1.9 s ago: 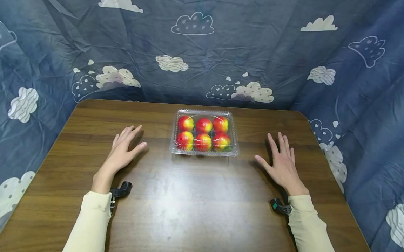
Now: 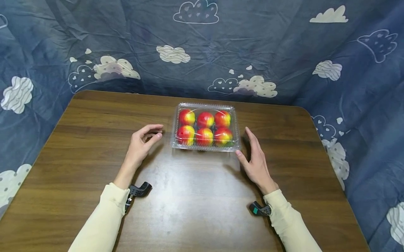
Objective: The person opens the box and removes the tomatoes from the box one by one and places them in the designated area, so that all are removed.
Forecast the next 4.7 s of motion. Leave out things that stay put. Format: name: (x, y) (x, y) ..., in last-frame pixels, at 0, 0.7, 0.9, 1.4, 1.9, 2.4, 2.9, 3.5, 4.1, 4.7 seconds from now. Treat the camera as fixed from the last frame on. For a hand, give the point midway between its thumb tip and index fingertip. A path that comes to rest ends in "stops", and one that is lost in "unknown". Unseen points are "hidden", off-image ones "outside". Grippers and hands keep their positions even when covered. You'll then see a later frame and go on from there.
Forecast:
left hand: (168, 131) (175, 136) stops
right hand: (246, 139) (235, 135) (234, 137) (236, 139) (236, 140) (233, 140) (233, 140) (231, 140) (223, 140) (207, 138)

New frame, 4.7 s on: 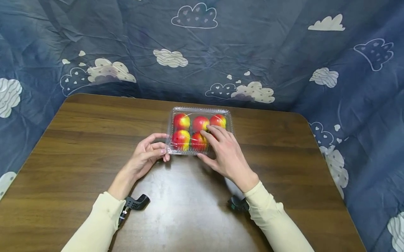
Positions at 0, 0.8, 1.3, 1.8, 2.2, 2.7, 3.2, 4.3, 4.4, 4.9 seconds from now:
right hand: (205, 144) (203, 143) (203, 144) (204, 144) (204, 144) (204, 141) (210, 129) (245, 96) (247, 96) (243, 102)

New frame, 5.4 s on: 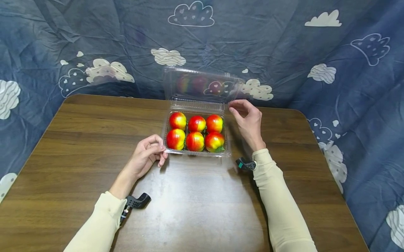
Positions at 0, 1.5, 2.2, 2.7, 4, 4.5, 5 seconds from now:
left hand: (169, 148) (168, 150) (169, 150) (170, 148) (168, 124) (173, 127) (173, 127)
right hand: (236, 107) (232, 111) (231, 111) (231, 111) (234, 117) (240, 125) (227, 136)

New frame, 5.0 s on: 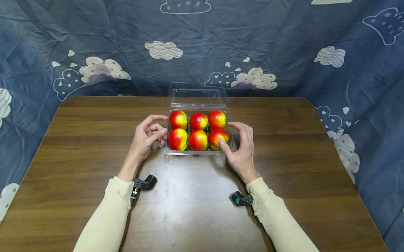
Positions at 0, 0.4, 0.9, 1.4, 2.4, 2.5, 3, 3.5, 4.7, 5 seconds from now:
red and yellow tomato: (218, 139) (218, 138) (218, 139) (218, 138) (226, 131) (229, 130) (243, 123) (249, 120) (242, 114) (244, 114)
right hand: (230, 132) (223, 136) (223, 135) (224, 134) (235, 127) (236, 126) (252, 119) (253, 114) (244, 108) (246, 108)

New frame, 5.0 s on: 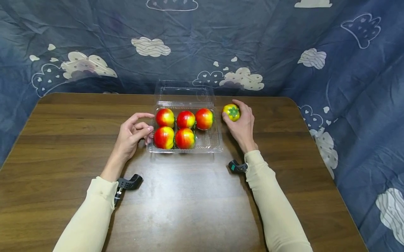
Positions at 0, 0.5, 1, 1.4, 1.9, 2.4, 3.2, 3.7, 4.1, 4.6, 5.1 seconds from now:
red and yellow tomato: (204, 119) (204, 119) (204, 119) (204, 119) (204, 119) (204, 120) (205, 120) (206, 115) (208, 112) (212, 111) (215, 110)
right hand: (234, 107) (237, 103) (226, 103) (214, 111) (210, 116) (210, 119) (209, 119) (212, 114) (214, 110) (217, 108) (217, 107)

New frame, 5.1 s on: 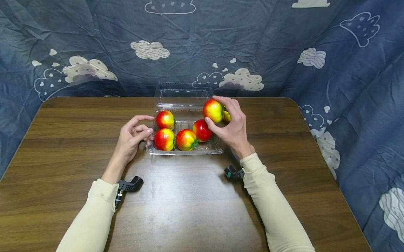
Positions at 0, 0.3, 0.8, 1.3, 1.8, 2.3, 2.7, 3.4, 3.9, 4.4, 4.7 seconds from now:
red and yellow tomato: (213, 111) (215, 110) (221, 107) (238, 102) (251, 104) (258, 109) (257, 112) (257, 113) stops
right hand: (216, 108) (219, 106) (224, 104) (239, 97) (254, 99) (261, 104) (260, 108) (261, 107) (254, 101) (232, 106) (222, 114)

